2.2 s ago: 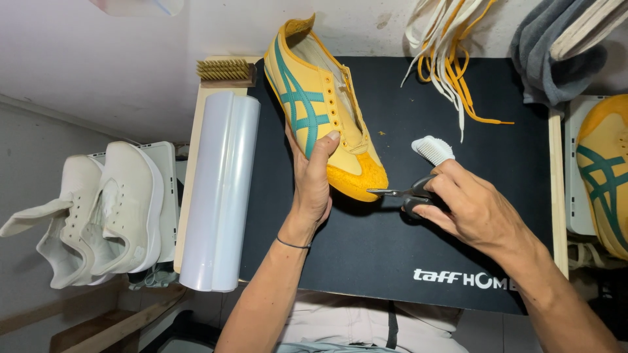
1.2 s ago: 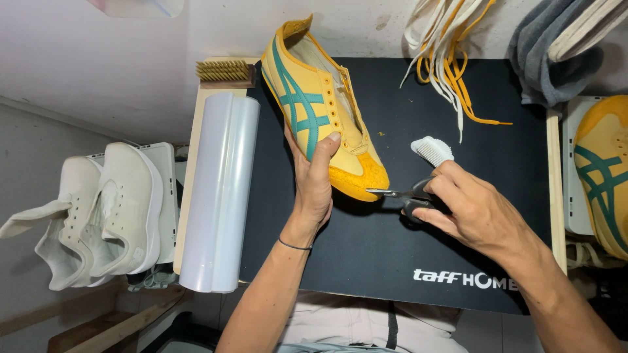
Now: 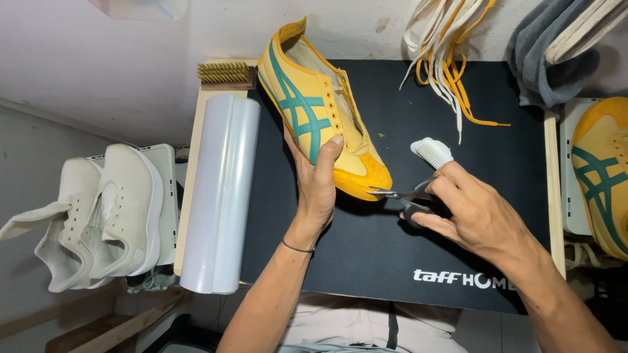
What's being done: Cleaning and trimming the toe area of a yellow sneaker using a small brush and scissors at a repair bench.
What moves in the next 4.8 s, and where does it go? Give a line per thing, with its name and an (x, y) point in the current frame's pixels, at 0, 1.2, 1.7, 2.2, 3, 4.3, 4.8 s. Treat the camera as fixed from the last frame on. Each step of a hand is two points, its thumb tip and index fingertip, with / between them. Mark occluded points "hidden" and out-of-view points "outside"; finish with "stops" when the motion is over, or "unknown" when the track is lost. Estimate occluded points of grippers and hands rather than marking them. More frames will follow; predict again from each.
left hand: (335, 139)/(300, 104) (340, 142)/(298, 107) (341, 142)/(297, 107) (341, 142)/(298, 107) (342, 143)/(295, 107) (312, 138)/(285, 111) (314, 136)/(278, 113)
right hand: (415, 217)/(435, 199) (412, 215)/(435, 197) (416, 206)/(438, 198) (414, 209)/(437, 195) (413, 207)/(438, 193) (415, 203)/(436, 189) (418, 195)/(445, 193)

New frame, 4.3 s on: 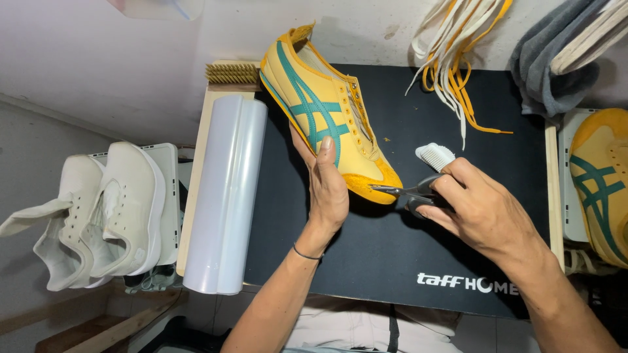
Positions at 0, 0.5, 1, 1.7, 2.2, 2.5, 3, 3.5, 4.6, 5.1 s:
left hand: (324, 141)/(295, 113) (326, 139)/(289, 115) (333, 141)/(288, 115) (336, 139)/(289, 115) (338, 139)/(291, 113) (341, 140)/(292, 112) (335, 141)/(288, 115) (337, 142)/(288, 117) (338, 146)/(288, 120) (343, 148)/(289, 121)
right hand: (421, 208)/(442, 194) (424, 199)/(451, 198) (422, 200)/(450, 193) (424, 196)/(448, 188) (430, 193)/(452, 190) (432, 193)/(453, 189) (427, 210)/(452, 188) (421, 208)/(444, 189) (425, 200)/(450, 193) (424, 203)/(452, 193)

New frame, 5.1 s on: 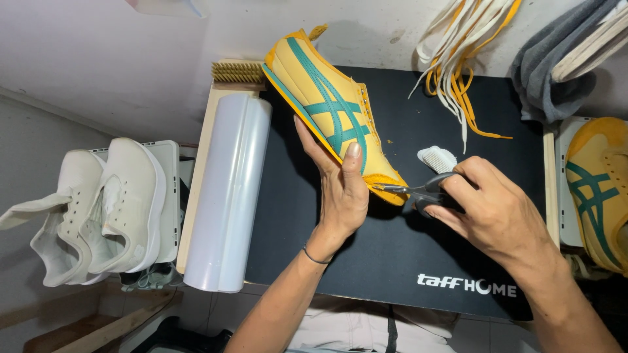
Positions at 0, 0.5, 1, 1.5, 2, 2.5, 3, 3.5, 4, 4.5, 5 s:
yellow sneaker with green stripes: (333, 119) (333, 119) (332, 118) (330, 117) (331, 118) (332, 114) (335, 113) (333, 116) (335, 116) (340, 116) (347, 118)
scissors with black and grey handles: (417, 192) (418, 190) (420, 191) (422, 190) (431, 198) (426, 214) (420, 214) (421, 214) stops
left hand: (352, 147)/(296, 120) (352, 147)/(296, 119) (353, 146)/(295, 120) (355, 146)/(295, 120) (348, 143)/(295, 119) (319, 138)/(296, 101) (313, 137)/(306, 98) (320, 141)/(305, 101) (322, 145)/(303, 109) (318, 140)/(310, 101) (313, 130)/(342, 108)
right hand: (427, 204)/(455, 194) (434, 197)/(456, 196) (429, 204)/(454, 192) (432, 198)/(463, 200) (425, 215)/(455, 201) (435, 232)/(448, 207) (431, 234)/(445, 223) (374, 220)/(361, 189) (361, 221)/(352, 182) (460, 187)/(443, 189) (460, 179)/(468, 176)

